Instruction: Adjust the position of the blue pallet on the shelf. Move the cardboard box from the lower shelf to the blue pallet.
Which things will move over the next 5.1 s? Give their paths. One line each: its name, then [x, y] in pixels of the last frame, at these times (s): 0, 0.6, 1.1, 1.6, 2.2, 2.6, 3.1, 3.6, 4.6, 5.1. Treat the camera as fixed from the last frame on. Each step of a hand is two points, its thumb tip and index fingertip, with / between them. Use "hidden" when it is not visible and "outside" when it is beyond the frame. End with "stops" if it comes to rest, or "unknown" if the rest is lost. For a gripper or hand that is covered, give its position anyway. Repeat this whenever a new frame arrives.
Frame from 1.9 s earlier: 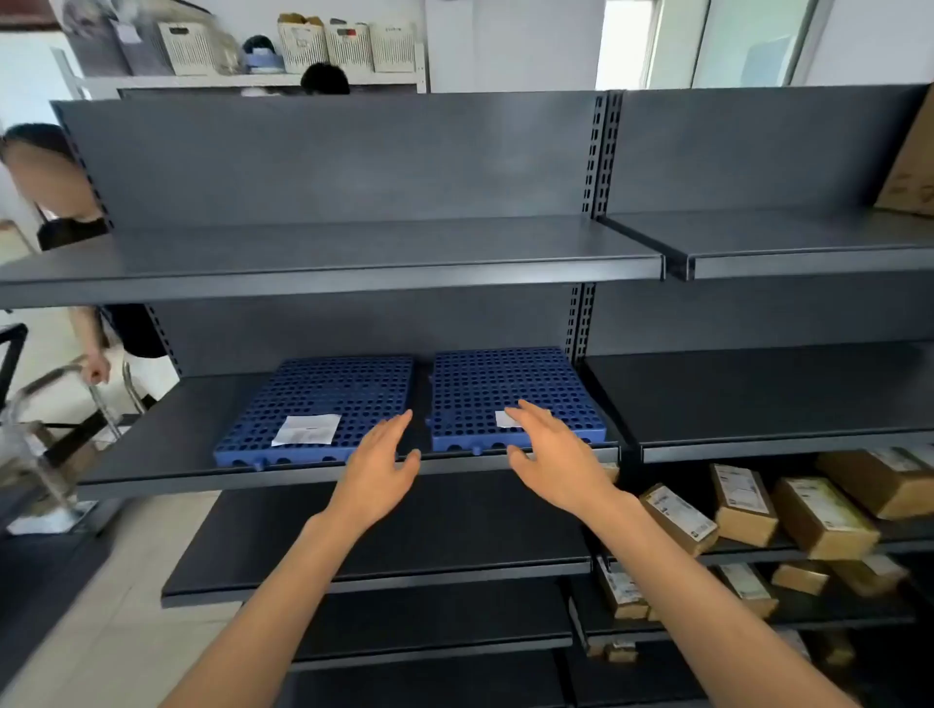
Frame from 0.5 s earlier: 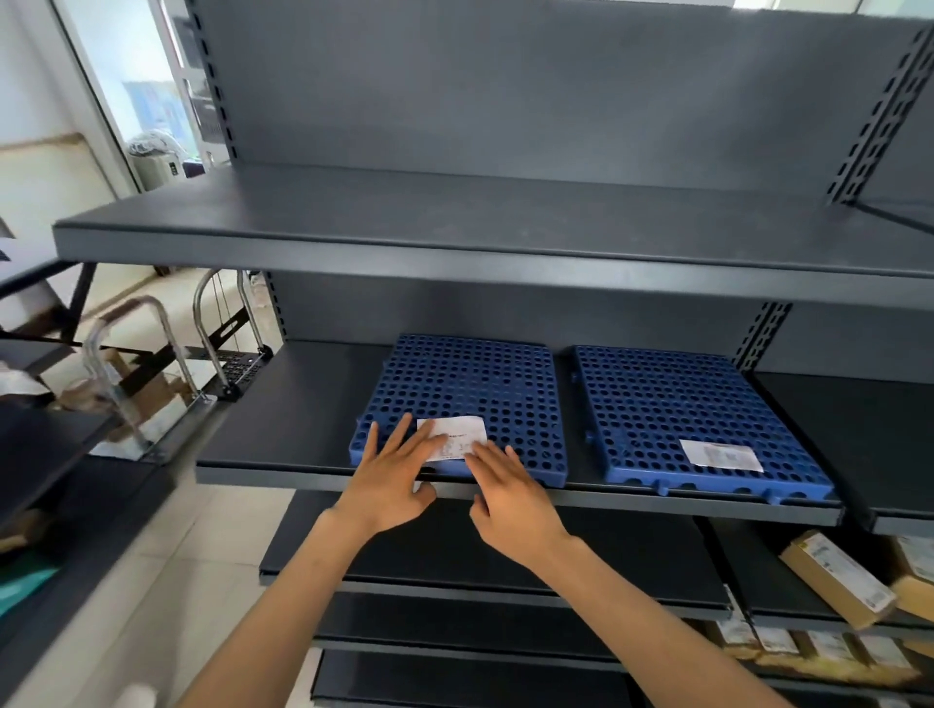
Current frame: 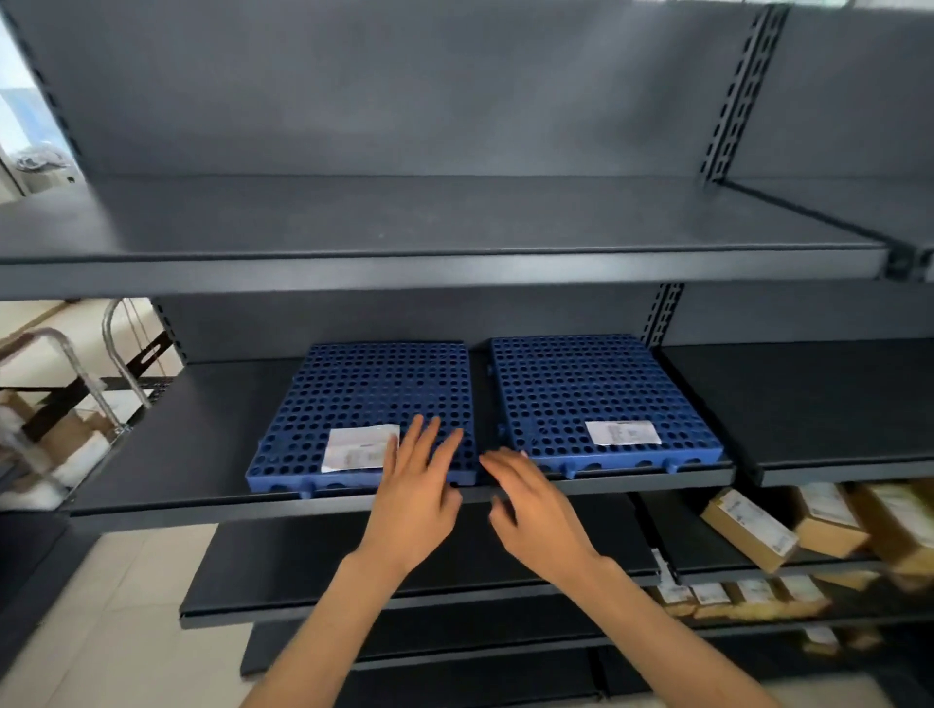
cardboard box with white label: [829, 520] [829, 520] [829, 520] [829, 520] [829, 520] [829, 520] [829, 520] [852, 514] [687, 660] [407, 665]
cardboard box with yellowish label: [902, 526] [902, 526] [902, 526] [902, 526] [902, 526] [902, 526] [902, 526] [922, 522] [731, 584] [514, 530]
left hand: [448, 482]/[455, 426] [625, 481]/[620, 431] [615, 477]/[613, 424] [670, 488]/[668, 442] [811, 568]/[803, 524] [897, 565]/[882, 519] [899, 539]/[852, 492] [913, 519]/[869, 497] [772, 695]/[703, 660] [497, 695]/[425, 658]
right hand: [496, 496]/[484, 453] [675, 482]/[663, 434] [664, 471]/[650, 424] [712, 499]/[700, 443] [900, 606]/[889, 550] outside outside outside [808, 688]/[760, 596] [551, 646]/[534, 539]

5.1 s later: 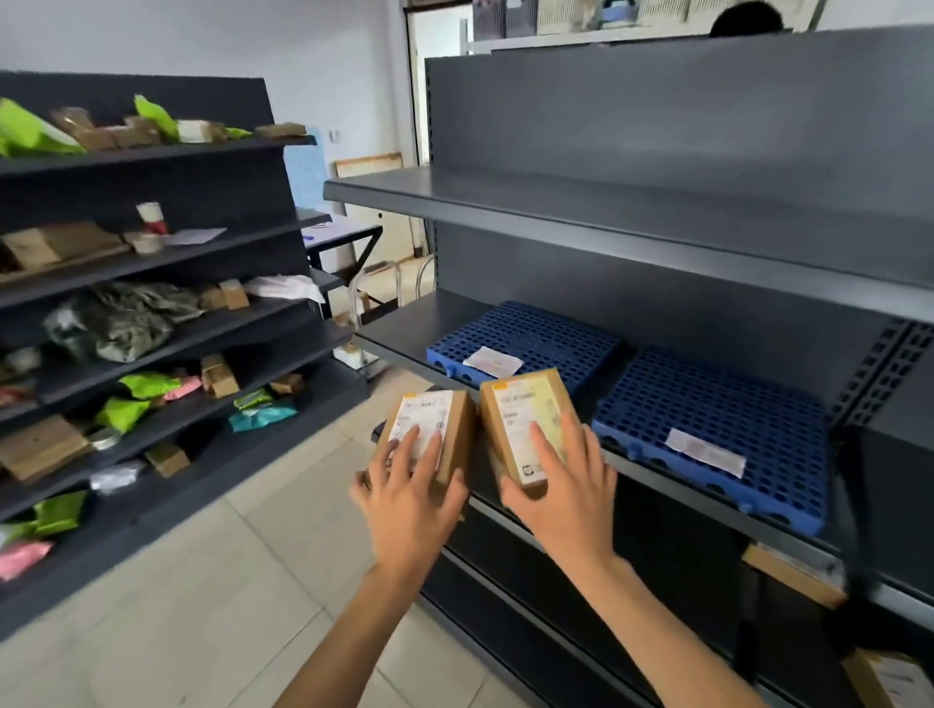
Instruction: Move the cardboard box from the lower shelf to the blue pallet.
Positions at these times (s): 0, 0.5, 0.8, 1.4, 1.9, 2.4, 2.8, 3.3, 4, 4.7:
cardboard box with white label: [428, 435] [473, 310] [513, 295] [503, 305] stops
cardboard box with yellowish label: [531, 423] [544, 311] [568, 311] [571, 335] stops
left hand: [458, 476]/[437, 439] [481, 323]/[473, 299] [507, 296]/[510, 277] [518, 312]/[533, 299] [715, 586]/[756, 581] outside outside outside outside outside
right hand: [504, 481]/[533, 425] [511, 342]/[544, 301] [536, 321]/[577, 288] [565, 341]/[575, 317] [738, 656]/[764, 629] outside outside outside outside outside

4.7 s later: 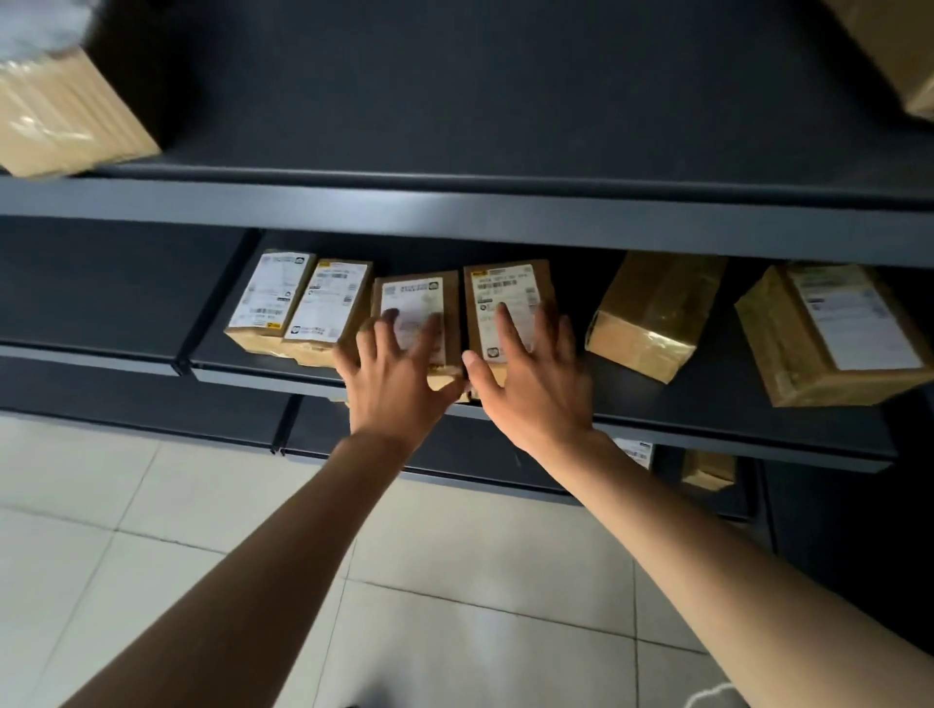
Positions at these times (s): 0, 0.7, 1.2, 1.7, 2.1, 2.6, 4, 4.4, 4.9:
taped cardboard box with white label: [417, 321] [408, 326] [43, 370] hidden hidden hidden hidden hidden hidden
cardboard box with cream label: [511, 314] [511, 325] [296, 318] hidden hidden hidden hidden hidden hidden
left hand: [467, 377]/[432, 314] [463, 371]/[405, 316] [8, 448]/outside unknown
right hand: [472, 351]/[506, 302] [488, 367]/[534, 297] [249, 402]/[314, 267] unknown

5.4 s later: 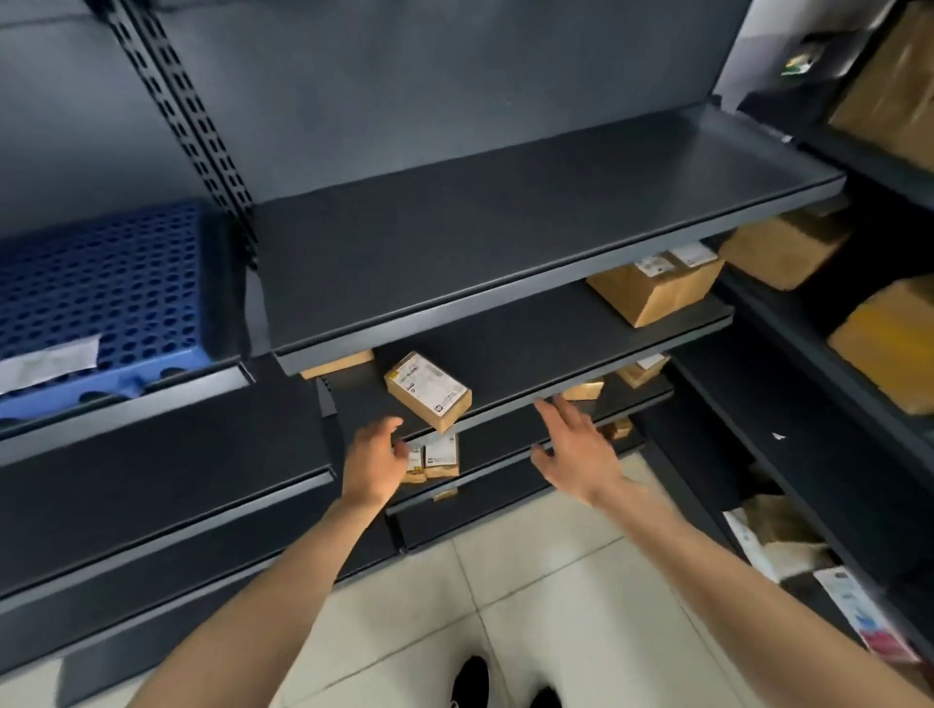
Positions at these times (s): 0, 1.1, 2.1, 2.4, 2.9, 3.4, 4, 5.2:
small labeled cardboard box: [337, 363] [388, 380] [23, 623] outside outside outside outside outside
slim labeled cardboard box: [428, 390] [449, 369] [113, 547] outside [35, 282] [162, 209] [221, 212] [221, 212]
left hand: [399, 444]/[398, 423] [385, 386]/[366, 365] [114, 631]/outside outside outside outside [87, 339]/[83, 282] [568, 466]/[567, 450]
right hand: [533, 445]/[539, 394] [446, 405]/[450, 361] [86, 647]/[65, 565] outside outside [77, 229]/[52, 146] [254, 399]/[253, 314] [619, 471]/[627, 448]

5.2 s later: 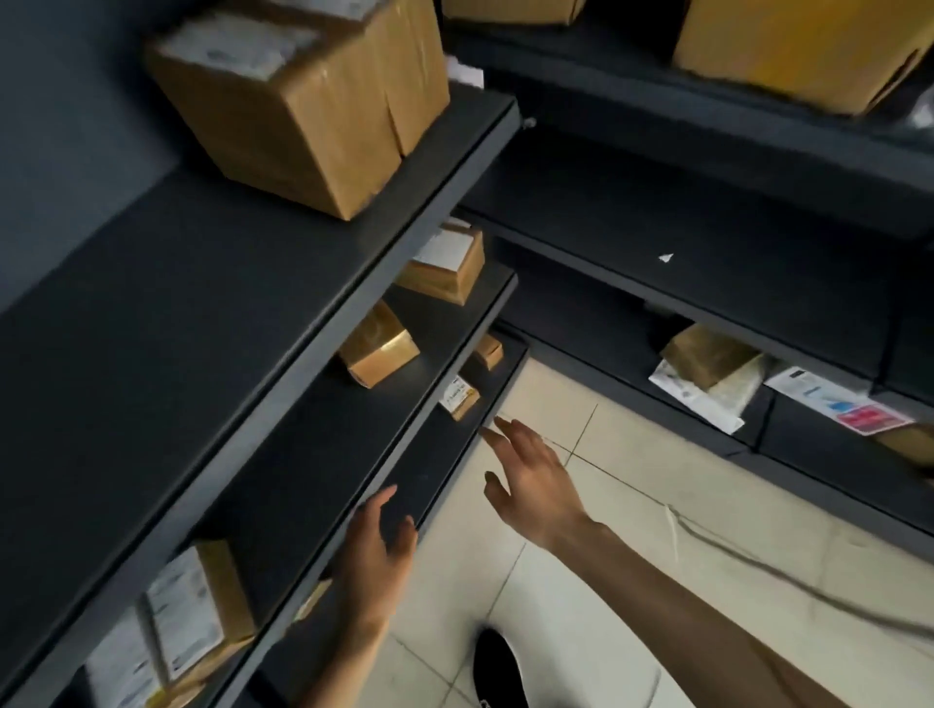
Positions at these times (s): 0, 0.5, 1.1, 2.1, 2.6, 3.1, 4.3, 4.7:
small narrow box with label: [458, 396] [458, 396] [465, 438] hidden hidden hidden hidden hidden
small plain brown box: [489, 350] [489, 350] [491, 387] hidden hidden hidden hidden hidden
left hand: [409, 521]/[397, 492] [481, 388]/[449, 368] [504, 455]/[482, 431] unknown
right hand: [490, 477]/[484, 428] [485, 374]/[499, 339] [499, 410]/[512, 371] unknown

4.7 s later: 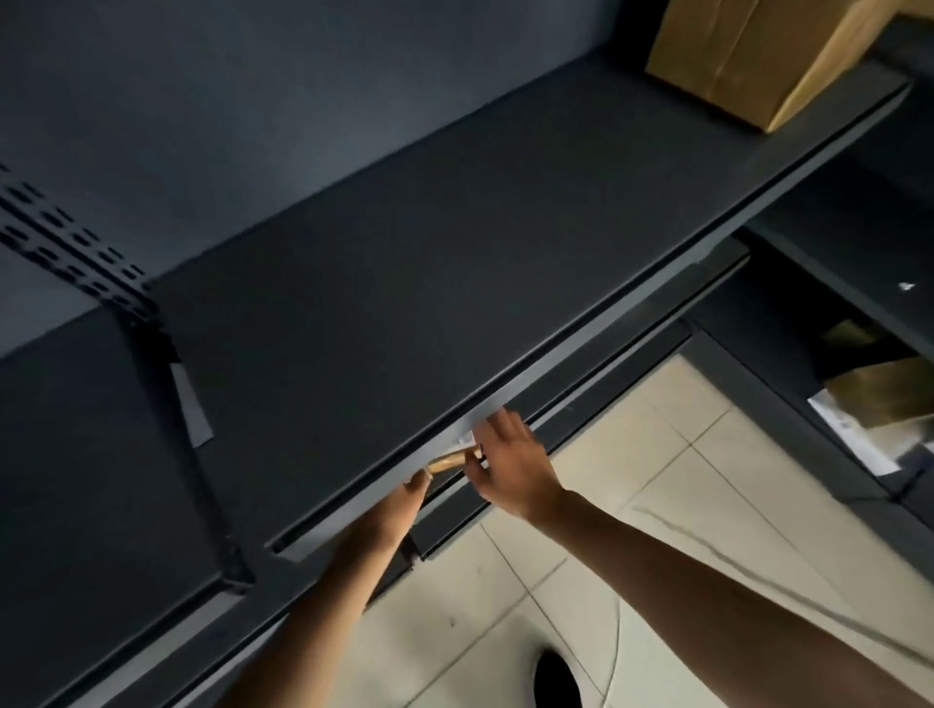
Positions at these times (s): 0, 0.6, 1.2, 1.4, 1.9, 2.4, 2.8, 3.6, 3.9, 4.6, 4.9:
small box with white label: [400, 447] [400, 447] [403, 471] [416, 490] outside hidden hidden outside stops
small box with yellow-cornered label: [447, 424] [447, 424] [459, 427] [484, 464] [578, 684] hidden hidden hidden hidden hidden hidden
left hand: [432, 454]/[414, 472] [433, 453]/[401, 444] [444, 502]/[414, 459] [454, 534]/[422, 481] outside unknown
right hand: [470, 464]/[470, 432] [429, 460]/[445, 411] [434, 477]/[469, 420] [470, 531]/[497, 444] outside/[616, 685] unknown

